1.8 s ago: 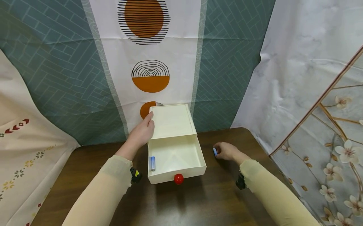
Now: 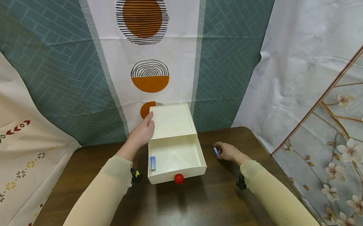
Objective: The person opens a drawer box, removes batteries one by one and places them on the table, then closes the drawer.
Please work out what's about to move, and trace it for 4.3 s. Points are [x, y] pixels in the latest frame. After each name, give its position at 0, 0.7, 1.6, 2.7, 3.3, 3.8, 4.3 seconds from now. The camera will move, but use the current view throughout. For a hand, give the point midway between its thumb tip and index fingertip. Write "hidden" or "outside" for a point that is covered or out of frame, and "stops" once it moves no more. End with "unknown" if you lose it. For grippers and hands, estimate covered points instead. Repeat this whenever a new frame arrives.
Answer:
right hand: [214, 153] [214, 152] [216, 150] [211, 141] [203, 139] [194, 141] [182, 147]

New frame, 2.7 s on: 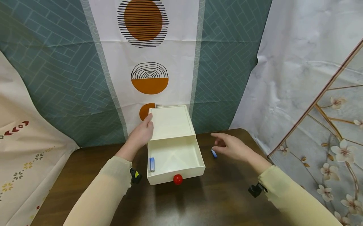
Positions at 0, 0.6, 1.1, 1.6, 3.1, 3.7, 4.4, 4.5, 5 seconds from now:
right hand: [210, 142] [201, 140] [193, 142] [182, 148] [157, 160] [153, 161] [151, 165] stops

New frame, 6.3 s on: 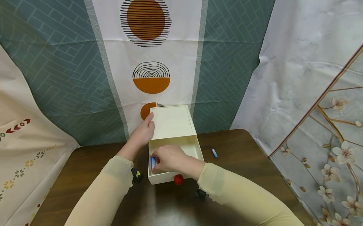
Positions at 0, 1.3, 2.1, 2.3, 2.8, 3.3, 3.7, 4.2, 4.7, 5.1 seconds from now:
light blue battery: [153, 163] [155, 161] [161, 157] [163, 154] [170, 152] [176, 149] [183, 147] [190, 143] [198, 140] [204, 137]
right hand: [151, 167] [153, 166] [159, 161] [162, 159] [168, 157] [174, 155] [180, 150] [188, 146] [195, 143] [202, 140]

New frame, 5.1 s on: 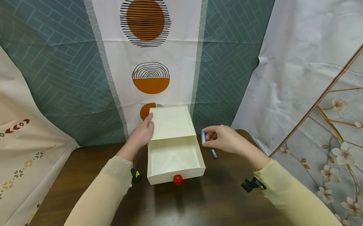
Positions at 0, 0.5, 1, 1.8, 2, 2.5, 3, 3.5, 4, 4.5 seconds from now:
light blue battery: [204, 137] [214, 136] [219, 138] [224, 141] [224, 142] [224, 144] [222, 148] [221, 149] [219, 151] [219, 152]
right hand: [201, 140] [212, 139] [217, 139] [222, 142] [223, 143] [223, 145] [220, 148] [218, 150] [218, 152] [218, 153]

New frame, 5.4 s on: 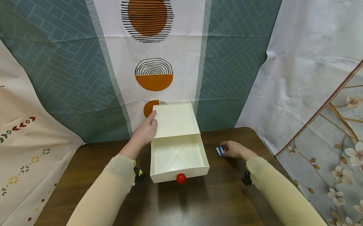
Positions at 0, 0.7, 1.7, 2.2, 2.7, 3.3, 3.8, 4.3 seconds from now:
right hand: [221, 151] [221, 150] [222, 148] [218, 145] [213, 147] [207, 151] [204, 151] [201, 161]

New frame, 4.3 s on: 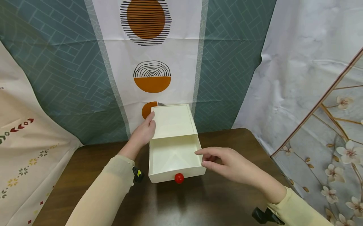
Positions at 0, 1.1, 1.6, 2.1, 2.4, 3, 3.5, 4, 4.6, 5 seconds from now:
cream drawer with red knob: [176, 159] [176, 159] [176, 159] [176, 159] [176, 159] [176, 158] [176, 157] [175, 155] [174, 152] [174, 147]
right hand: [198, 160] [183, 180] [179, 183] [178, 183] [177, 182] [177, 180] [175, 177] unknown

